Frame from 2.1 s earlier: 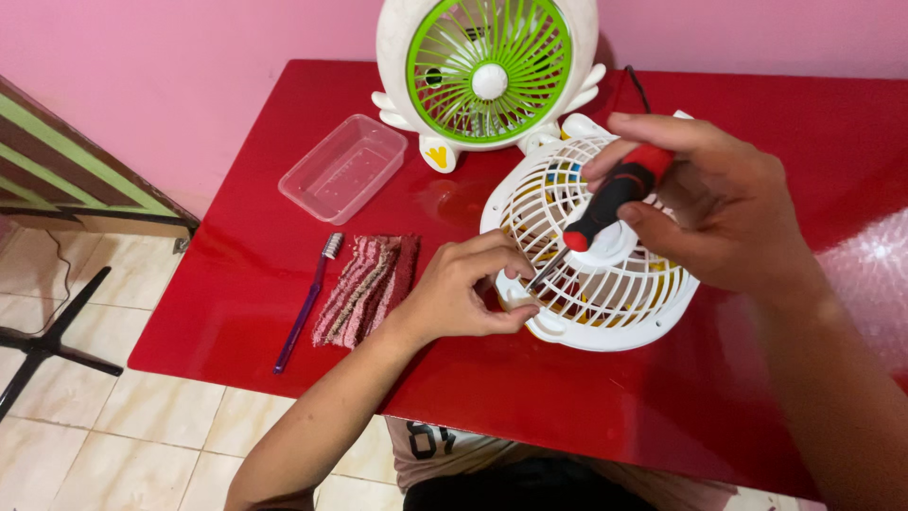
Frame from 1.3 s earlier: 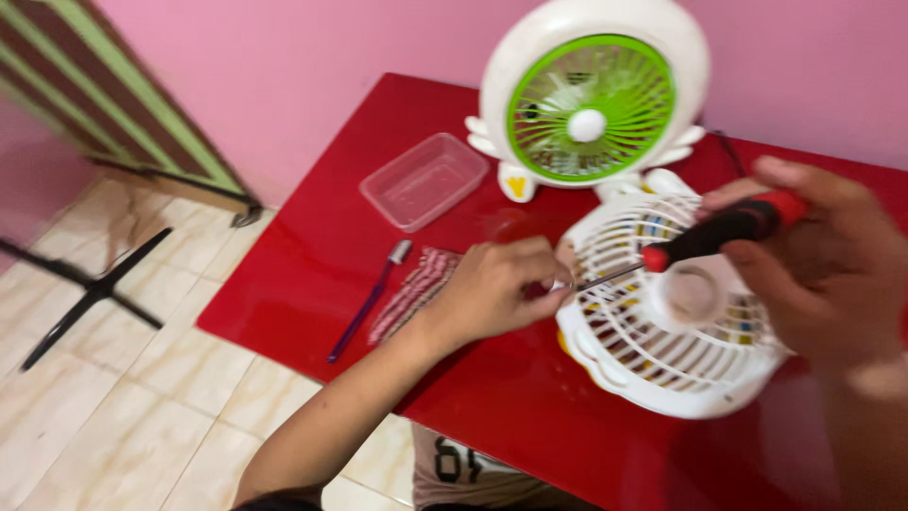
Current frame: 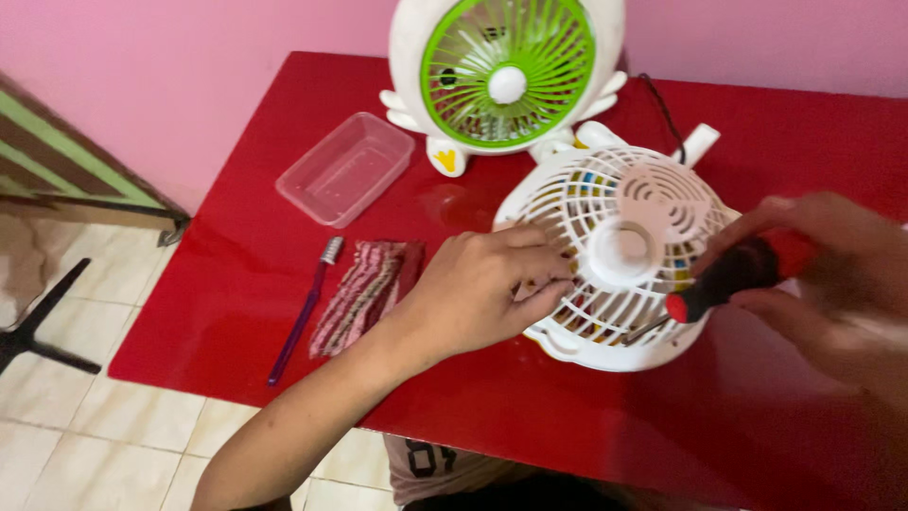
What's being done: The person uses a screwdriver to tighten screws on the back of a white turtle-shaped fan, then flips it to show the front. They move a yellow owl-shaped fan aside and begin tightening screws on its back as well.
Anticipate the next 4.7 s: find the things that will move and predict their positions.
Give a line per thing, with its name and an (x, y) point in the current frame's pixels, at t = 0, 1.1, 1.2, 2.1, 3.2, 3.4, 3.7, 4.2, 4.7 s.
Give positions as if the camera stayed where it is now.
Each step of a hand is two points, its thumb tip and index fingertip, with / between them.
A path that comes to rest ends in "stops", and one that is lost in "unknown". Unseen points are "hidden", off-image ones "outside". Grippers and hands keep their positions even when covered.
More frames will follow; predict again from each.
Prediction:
red and black screwdriver: (724, 281) (783, 297) (780, 301) (757, 337) (776, 341) (770, 339) (778, 337) (756, 331) (708, 333)
left hand: (563, 291)/(567, 275) (756, 334)/(754, 294) (758, 337)/(759, 293) (717, 367)/(713, 323) (733, 372)/(718, 327) (743, 376)/(721, 328) (731, 364)/(734, 316) (723, 359)/(731, 323) (652, 357)/(661, 328)
right hand: (729, 300)/(755, 199) (767, 323)/(820, 258) (764, 326)/(811, 267) (759, 361)/(767, 317) (799, 370)/(807, 340) (765, 353)/(803, 329) (788, 359)/(807, 315) (743, 343)/(774, 309) (732, 344)/(724, 312)

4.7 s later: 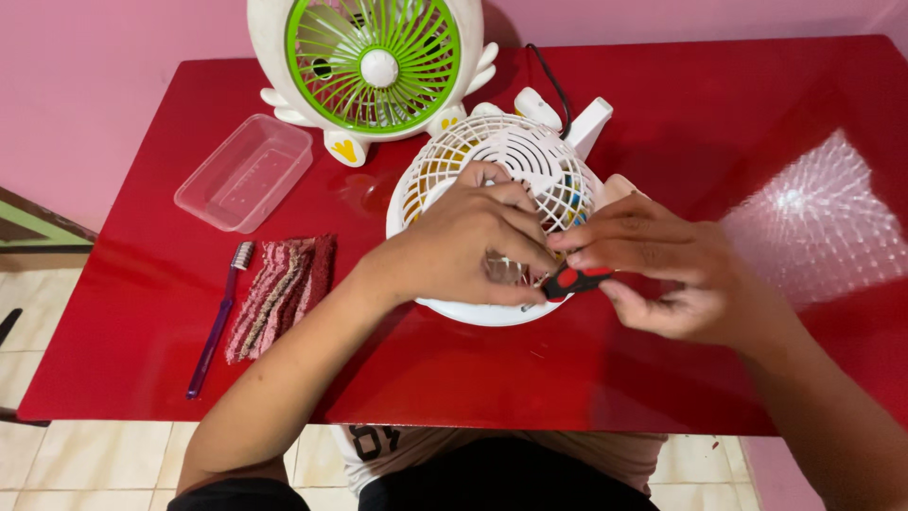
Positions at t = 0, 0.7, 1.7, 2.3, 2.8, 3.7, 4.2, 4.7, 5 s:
red and black screwdriver: (572, 280) (573, 270) (576, 267) (576, 270) (586, 257) (592, 253) (583, 266) stops
white and yellow owl-shaped fan: (497, 217) (492, 217) (492, 207) stops
left hand: (535, 312)/(539, 284) (572, 303)/(551, 263) (577, 302)/(553, 258) (574, 299)/(562, 249) (566, 287)/(566, 251) (577, 292)/(562, 254) (559, 292)/(562, 264) (559, 296)/(559, 262) (574, 303)/(558, 260)
right hand: (598, 287)/(576, 258) (581, 281)/(567, 239) (588, 299)/(584, 252) (604, 279)/(587, 252) (605, 266)/(596, 236) (589, 278)/(596, 218) (604, 277)/(590, 250) (585, 285)/(603, 226) (584, 300)/(589, 245)

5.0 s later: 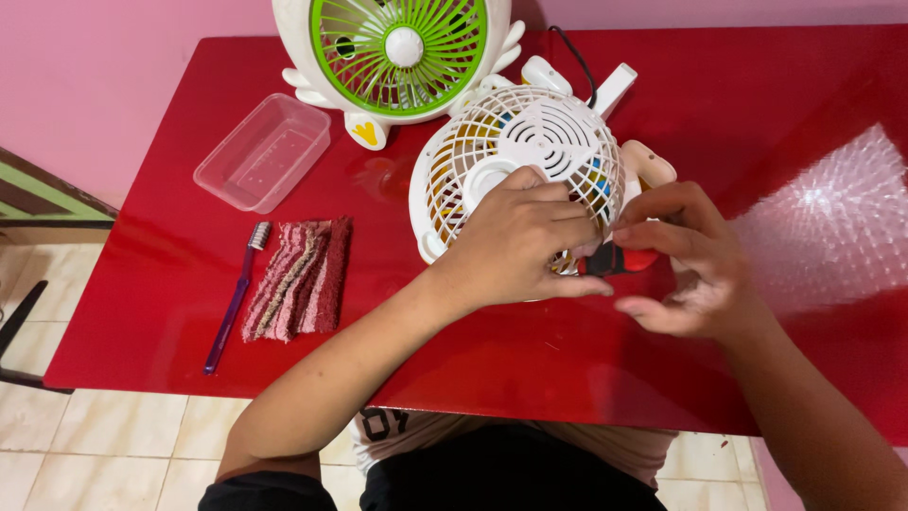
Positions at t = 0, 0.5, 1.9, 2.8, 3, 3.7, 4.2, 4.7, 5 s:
left hand: (599, 297)/(585, 252) (575, 284)/(578, 260) (568, 279)/(561, 271) (609, 294)/(601, 214) (593, 293)/(603, 210) (565, 267)/(613, 186) (585, 281)/(620, 189) (587, 290)/(622, 203) (599, 303)/(623, 208)
right hand: (610, 294)/(619, 237) (626, 276)/(636, 235) (613, 269)/(640, 196) (616, 281)/(615, 235) (630, 268)/(626, 219) (617, 270)/(632, 214) (631, 261)/(628, 217) (638, 269)/(620, 246) (615, 285)/(624, 238)

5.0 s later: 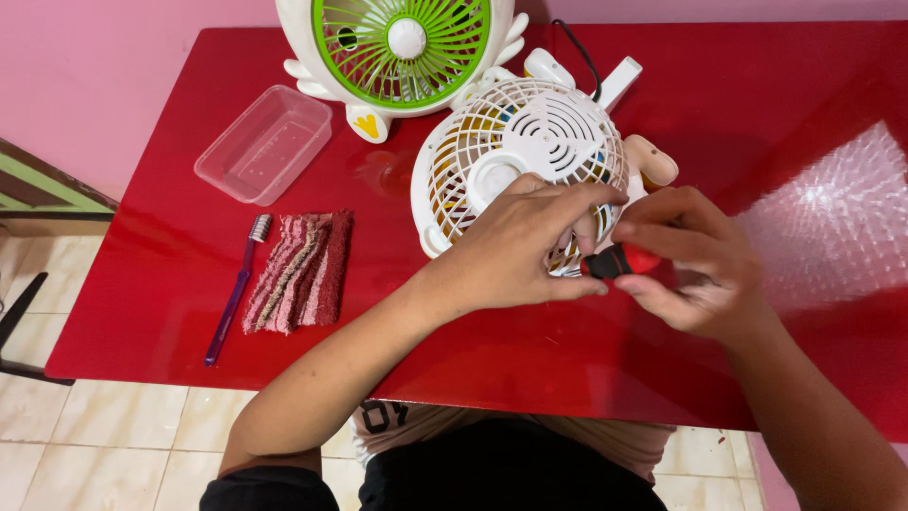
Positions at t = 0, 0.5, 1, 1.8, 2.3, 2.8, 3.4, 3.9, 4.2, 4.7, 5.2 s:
red and black screwdriver: (614, 261) (614, 254) (613, 253) (611, 240) (603, 238) (608, 223) (598, 212) (596, 209) (603, 209) stops
left hand: (598, 297)/(623, 202) (586, 290)/(623, 198) (583, 278)/(622, 200) (598, 278)/(616, 184) (600, 278)/(614, 179) (599, 261)/(612, 158) (596, 249)/(609, 151) (597, 244)/(608, 142) stops
right hand: (613, 279)/(623, 232) (633, 260)/(632, 226) (630, 255)/(630, 223) (621, 244)/(628, 184) (613, 253)/(620, 192) (619, 227)/(632, 167) (602, 223)/(615, 161) (601, 219)/(607, 160) (590, 222)/(607, 161) (591, 232)/(604, 173) (595, 227)/(607, 155)

